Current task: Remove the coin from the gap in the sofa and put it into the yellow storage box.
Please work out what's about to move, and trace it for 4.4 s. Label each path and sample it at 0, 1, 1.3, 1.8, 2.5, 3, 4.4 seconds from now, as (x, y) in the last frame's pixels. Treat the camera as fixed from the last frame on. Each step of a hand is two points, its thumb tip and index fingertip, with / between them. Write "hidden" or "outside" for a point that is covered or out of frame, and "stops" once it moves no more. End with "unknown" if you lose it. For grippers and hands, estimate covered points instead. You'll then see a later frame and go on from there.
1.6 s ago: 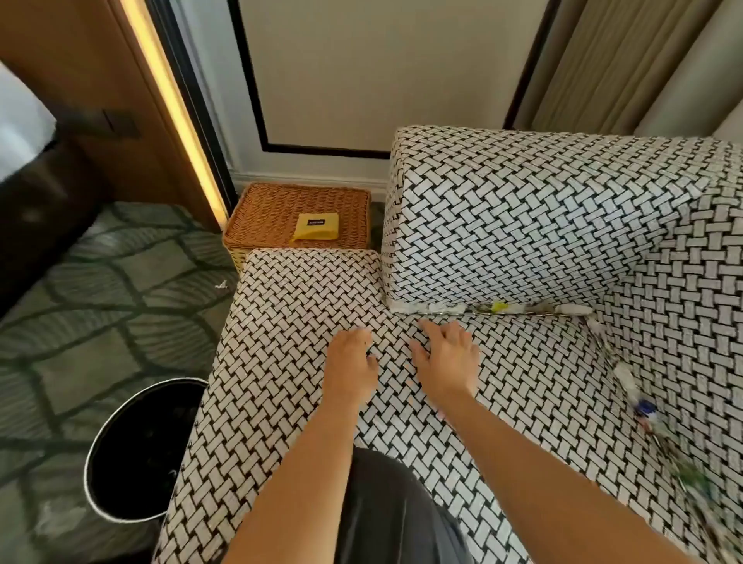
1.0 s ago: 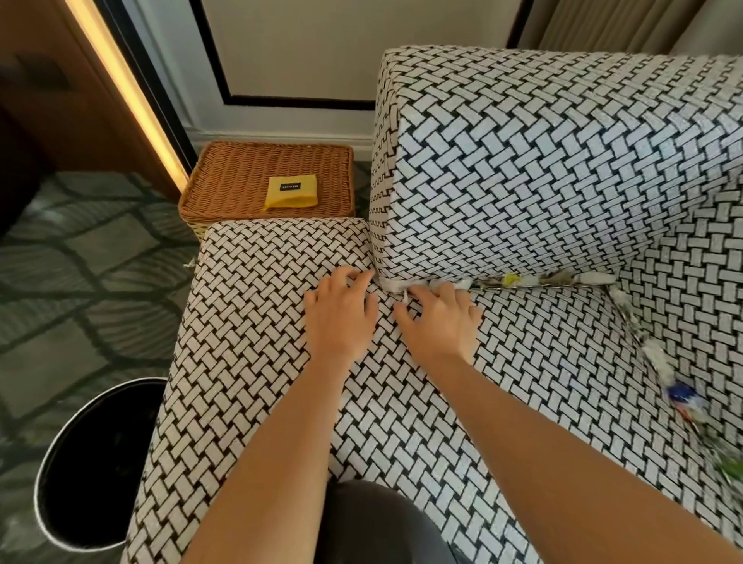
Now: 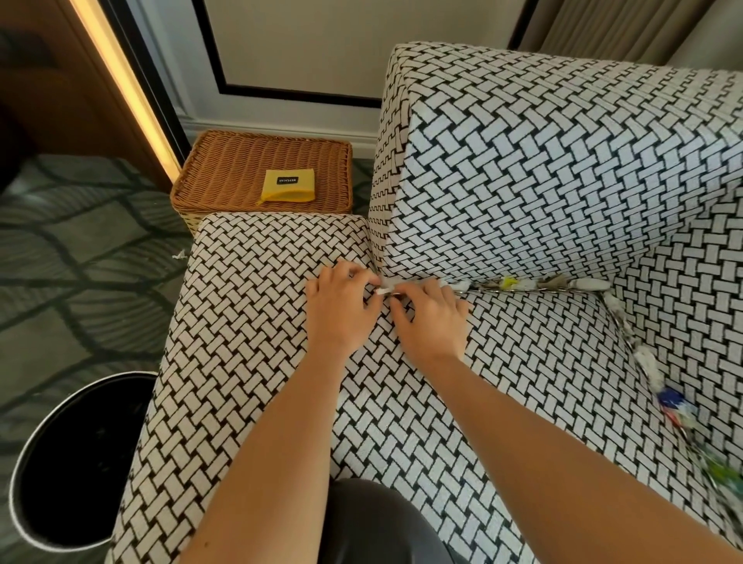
yellow zip pouch: (288, 186) (288, 186) (288, 186) (288, 186) (288, 186) (288, 186) (260, 180)
silver coin: hidden (396, 295) (398, 287) (402, 292) (305, 271) (231, 255) (235, 244)
left hand: (382, 287)/(377, 278) (381, 290)/(385, 277) (383, 294)/(388, 276) (380, 292)/(377, 293) (342, 314)/(358, 337) (224, 244)/(228, 265) (228, 237)/(236, 264)
right hand: (393, 296)/(399, 287) (396, 292)/(398, 281) (407, 291)/(405, 289) (410, 290)/(402, 291) (349, 326)/(346, 329) (290, 227)/(287, 224) (286, 189)/(281, 178)

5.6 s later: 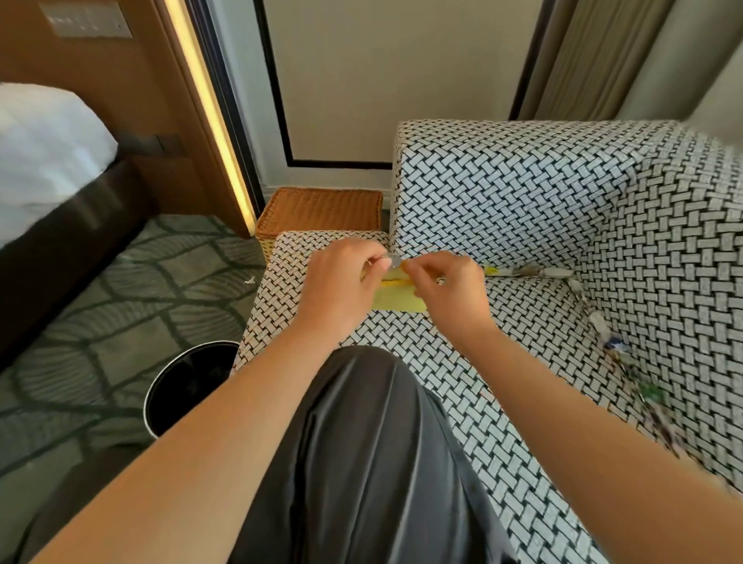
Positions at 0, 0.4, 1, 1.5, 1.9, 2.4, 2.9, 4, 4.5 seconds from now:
yellow zip pouch: (398, 293) (421, 322) (420, 310) (395, 302) (401, 310) (379, 278) (374, 278) (375, 281) (390, 290)
left hand: (388, 254)/(389, 268) (412, 294)/(412, 304) (418, 283)/(423, 295) (374, 260)/(381, 290) (408, 282)/(402, 305) (369, 266)/(364, 289) (364, 268)/(354, 285) (364, 274)/(359, 288) (377, 275)/(368, 295)
right hand: (411, 261)/(403, 269) (432, 302)/(422, 298) (442, 279)/(433, 270) (421, 268)/(411, 260) (427, 267)/(416, 249) (426, 273)/(421, 269) (419, 276)/(436, 273) (417, 272)/(427, 273) (420, 264)/(412, 272)

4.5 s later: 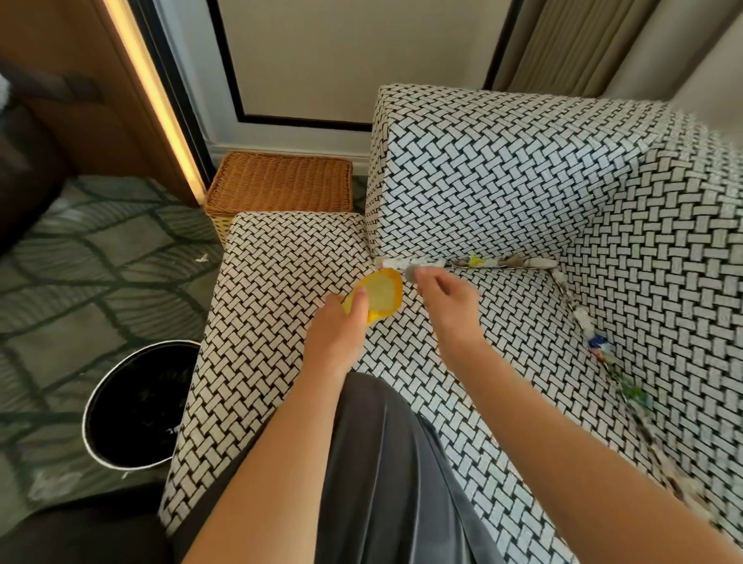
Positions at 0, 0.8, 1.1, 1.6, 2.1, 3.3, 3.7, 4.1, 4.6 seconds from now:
yellow zip pouch: (376, 297) (378, 294) (376, 291) (373, 290) (371, 291) (415, 304) (429, 292) (412, 288) (410, 285)
left hand: (361, 282)/(349, 300) (370, 283)/(344, 282) (373, 282)/(347, 287) (365, 283)/(342, 286) (363, 283)/(339, 286) (405, 287)/(384, 301) (417, 279)/(394, 291) (400, 274)/(378, 286) (397, 273)/(380, 282)
right hand: (413, 271)/(403, 280) (419, 281)/(447, 268) (412, 263)/(453, 261) (411, 261)/(438, 266) (432, 256)/(432, 263) (480, 299)/(471, 286) (458, 285)/(473, 271) (452, 265)/(476, 257) (454, 264)/(469, 263)

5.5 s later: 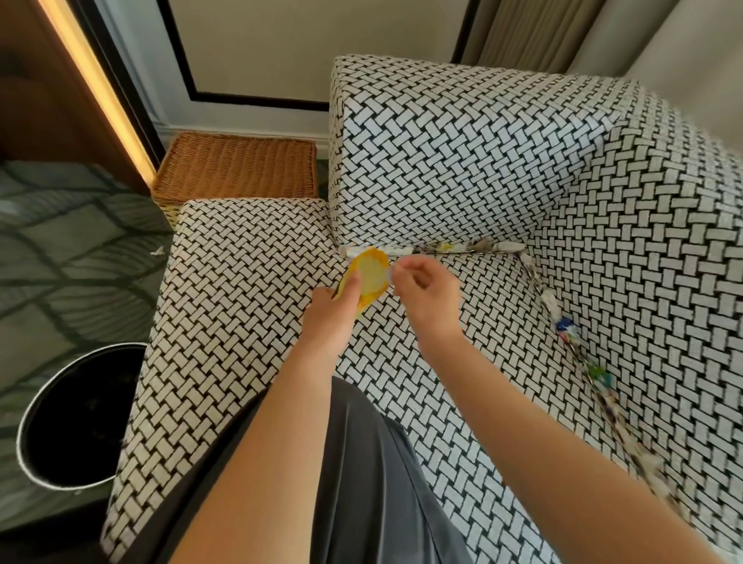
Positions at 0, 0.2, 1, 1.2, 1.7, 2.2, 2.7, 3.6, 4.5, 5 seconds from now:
yellow zip pouch: (366, 280) (366, 280) (362, 268) (363, 268) (364, 269) (365, 269) (368, 269) (365, 270) (366, 272) (386, 287)
silver coin: hidden hidden hidden hidden hidden hidden hidden hidden (416, 251) (424, 289)
left hand: (359, 267)/(343, 291) (357, 266)/(339, 288) (349, 260)/(334, 274) (351, 261)/(338, 275) (351, 262)/(338, 276) (352, 261)/(339, 275) (358, 262)/(343, 274) (354, 262)/(342, 275) (358, 266)/(342, 275) (376, 270)/(358, 283)
right hand: (397, 269)/(392, 267) (412, 260)/(402, 257) (410, 251)/(431, 259) (410, 250)/(432, 257) (410, 249)/(424, 257) (413, 246)/(421, 251) (410, 247)/(420, 247) (395, 247)/(418, 248) (416, 249)/(417, 247) (428, 285)/(425, 281)

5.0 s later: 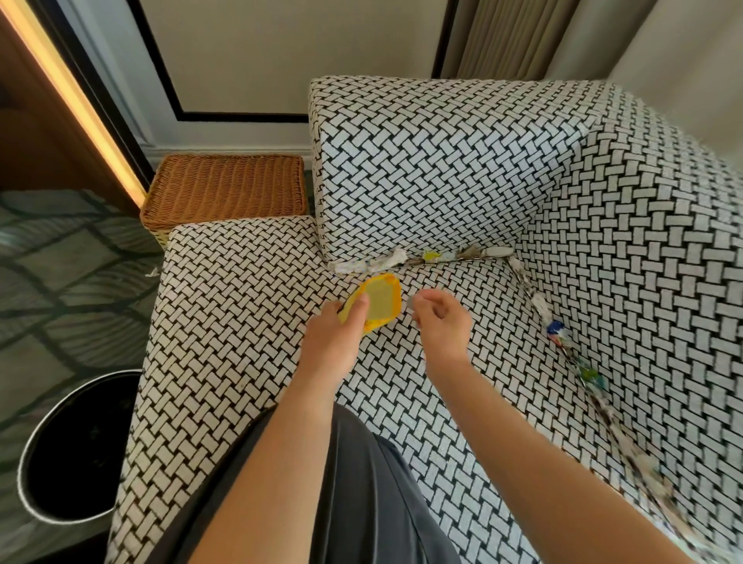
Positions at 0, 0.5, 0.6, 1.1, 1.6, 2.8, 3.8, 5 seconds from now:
yellow zip pouch: (374, 303) (397, 303) (401, 303) (387, 288) (375, 290) (395, 295) (396, 294) (405, 292)
left hand: (362, 289)/(347, 300) (383, 288)/(377, 310) (383, 287)/(378, 311) (364, 277)/(368, 296) (353, 276)/(361, 295) (380, 283)/(372, 307) (379, 284)/(368, 299) (389, 291)/(386, 297)
right hand: (416, 298)/(414, 295) (428, 291)/(419, 287) (449, 287)/(441, 279) (441, 268)/(444, 257) (430, 258)/(439, 258) (444, 273)/(462, 262) (439, 263)/(440, 273) (446, 271)/(473, 264)

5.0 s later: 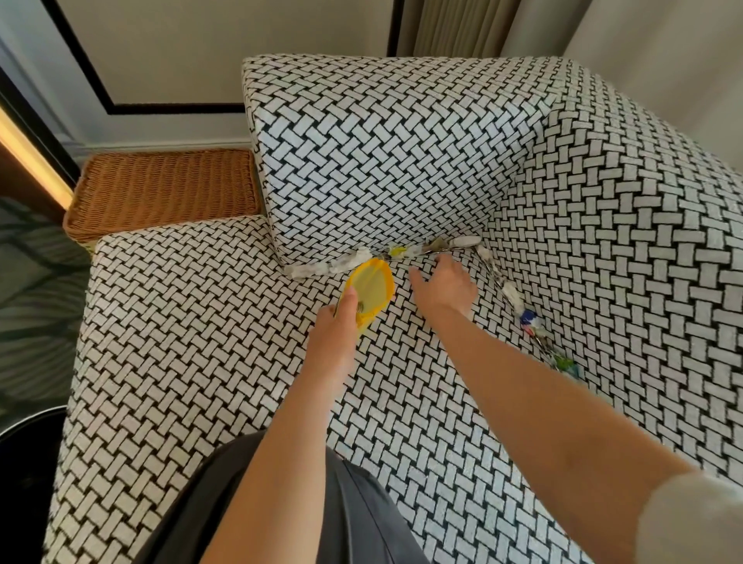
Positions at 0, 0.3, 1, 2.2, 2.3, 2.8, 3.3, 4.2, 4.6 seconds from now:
yellow zip pouch: (369, 294) (366, 290) (369, 292) (368, 296) (369, 297) (392, 326) (386, 302) (383, 287) (381, 286)
silver coin: hidden hidden hidden (436, 261) (432, 271) (394, 330) hidden hidden hidden
left hand: (352, 296)/(349, 301) (348, 287)/(347, 304) (348, 286)/(348, 301) (354, 290)/(342, 302) (357, 291)/(346, 304) (390, 312)/(367, 329) (361, 293)/(365, 313) (360, 271)/(365, 286) (360, 271)/(365, 288)
right hand: (413, 266)/(441, 257) (418, 247)/(444, 249) (420, 246)/(438, 254) (443, 267)/(437, 269) (437, 279)/(431, 283) (402, 327)/(397, 337) (445, 305)/(461, 291) (433, 248)/(467, 244) (438, 243)/(463, 248)

